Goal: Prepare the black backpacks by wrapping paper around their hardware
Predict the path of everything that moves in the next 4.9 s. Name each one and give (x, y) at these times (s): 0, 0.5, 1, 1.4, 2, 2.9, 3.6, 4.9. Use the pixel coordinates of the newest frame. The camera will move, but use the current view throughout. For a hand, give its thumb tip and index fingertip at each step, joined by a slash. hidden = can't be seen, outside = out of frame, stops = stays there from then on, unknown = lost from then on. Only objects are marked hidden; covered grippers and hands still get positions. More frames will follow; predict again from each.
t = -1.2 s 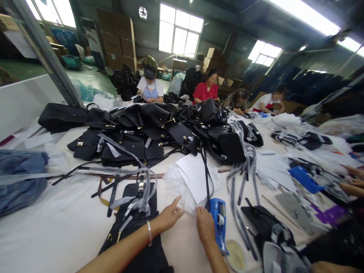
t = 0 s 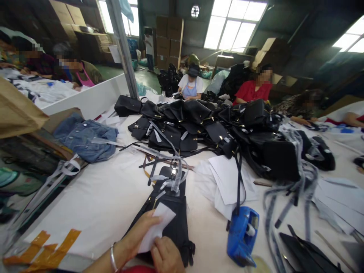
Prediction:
small white wrapping paper: (158, 225) (106, 213) (115, 208) (121, 210) (125, 210) (129, 207) stops
left hand: (163, 216)/(165, 215) (107, 210)/(112, 202) (127, 205)/(135, 199) (130, 210)/(139, 200) (128, 213)/(137, 204) (136, 199)/(140, 194) (137, 202)/(142, 195) (137, 201)/(145, 197)
right hand: (160, 246)/(153, 244) (143, 204)/(148, 209) (140, 200)/(141, 202) (137, 194)/(140, 197) (143, 193)/(147, 193) (144, 201)/(145, 195) (149, 199)/(150, 191) (146, 200)/(146, 194)

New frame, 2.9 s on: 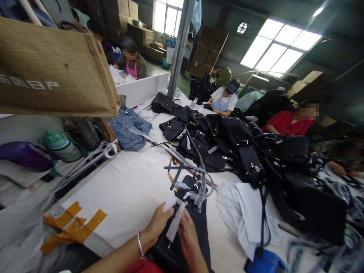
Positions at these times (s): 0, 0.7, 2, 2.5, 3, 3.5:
left hand: (177, 209)/(178, 204) (178, 213)/(181, 206) (179, 212)/(183, 208) (181, 221)/(185, 208) (182, 219)/(186, 216) (182, 214)/(182, 210)
right hand: (183, 213)/(179, 204) (187, 212)/(185, 202) (185, 212)/(180, 204) (181, 209)/(179, 211) (185, 213)/(179, 211) (185, 211)/(182, 214)

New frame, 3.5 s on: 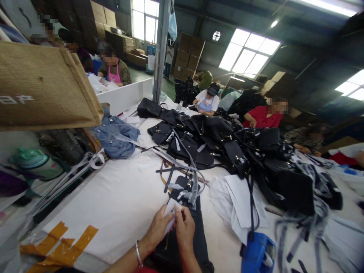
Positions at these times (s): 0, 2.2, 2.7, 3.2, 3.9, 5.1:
small white wrapping paper: (171, 213) hidden hidden (185, 223) (183, 224) (173, 220)
piece of clear tape: hidden hidden hidden outside (188, 218) hidden
right hand: (178, 208)/(175, 212) outside unknown

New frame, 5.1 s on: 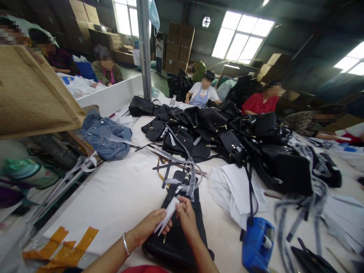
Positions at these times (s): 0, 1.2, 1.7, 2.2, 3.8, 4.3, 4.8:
piece of clear tape: hidden hidden (274, 266) outside hidden hidden hidden
right hand: (178, 204)/(178, 201) (269, 262)/(266, 256) (279, 269)/outside outside (167, 212)/(168, 206) (210, 204)/(207, 204) (248, 225)/(241, 218)

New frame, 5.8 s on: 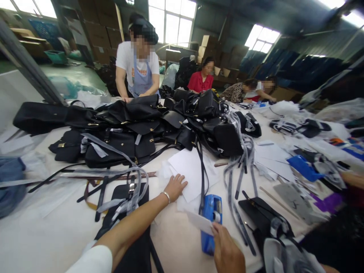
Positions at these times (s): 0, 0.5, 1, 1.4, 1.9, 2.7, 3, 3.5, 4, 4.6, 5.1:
small white wrapping paper: (200, 222) (118, 249) outside outside outside outside outside (138, 272) (138, 269) outside (137, 268)
left hand: (183, 191)/(189, 183) (116, 245)/(132, 243) outside/(113, 265) outside/(120, 268) outside/(136, 256) outside/(142, 253) outside/(144, 253) (141, 267)/(147, 247) (141, 266)/(147, 247) (138, 264)/(148, 260) (141, 263)/(150, 247)
right hand: (213, 233)/(209, 226) outside outside (137, 272)/(145, 250) outside/(134, 267) (144, 251)/(144, 247) (149, 245)/(148, 242) (144, 252)/(150, 229) (142, 244)/(142, 241) (143, 263)/(139, 271) (144, 250)/(146, 257)

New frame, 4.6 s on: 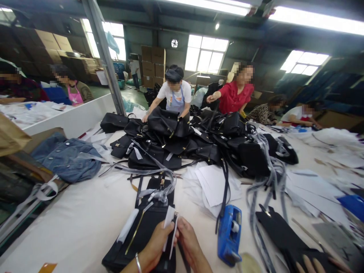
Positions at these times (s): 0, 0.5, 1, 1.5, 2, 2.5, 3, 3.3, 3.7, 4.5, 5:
small white wrapping paper: (171, 227) (173, 226) (177, 226) (179, 224) (174, 234) (173, 235) (174, 236) (173, 237) (173, 236) (169, 236) (172, 241)
piece of clear tape: hidden hidden hidden hidden hidden hidden (238, 256) (234, 261) (195, 238) (178, 220) hidden
left hand: (175, 221)/(179, 225) (177, 221)/(180, 219) (179, 222)/(181, 227) (176, 234)/(181, 214) (182, 228)/(181, 231) (180, 229)/(177, 236) (181, 231)/(177, 238) (182, 232)/(177, 239) (180, 231)/(177, 238) (175, 227)/(179, 230) (180, 228)/(180, 235)
right hand: (179, 220)/(174, 227) (178, 215)/(177, 224) (181, 218)/(181, 222) (185, 218)/(185, 226) (181, 223)/(182, 224) (246, 250)/(244, 254) (241, 256)/(240, 267) (234, 259)/outside (200, 241)/(197, 243) (180, 222)/(180, 219) (178, 220)/(177, 223)

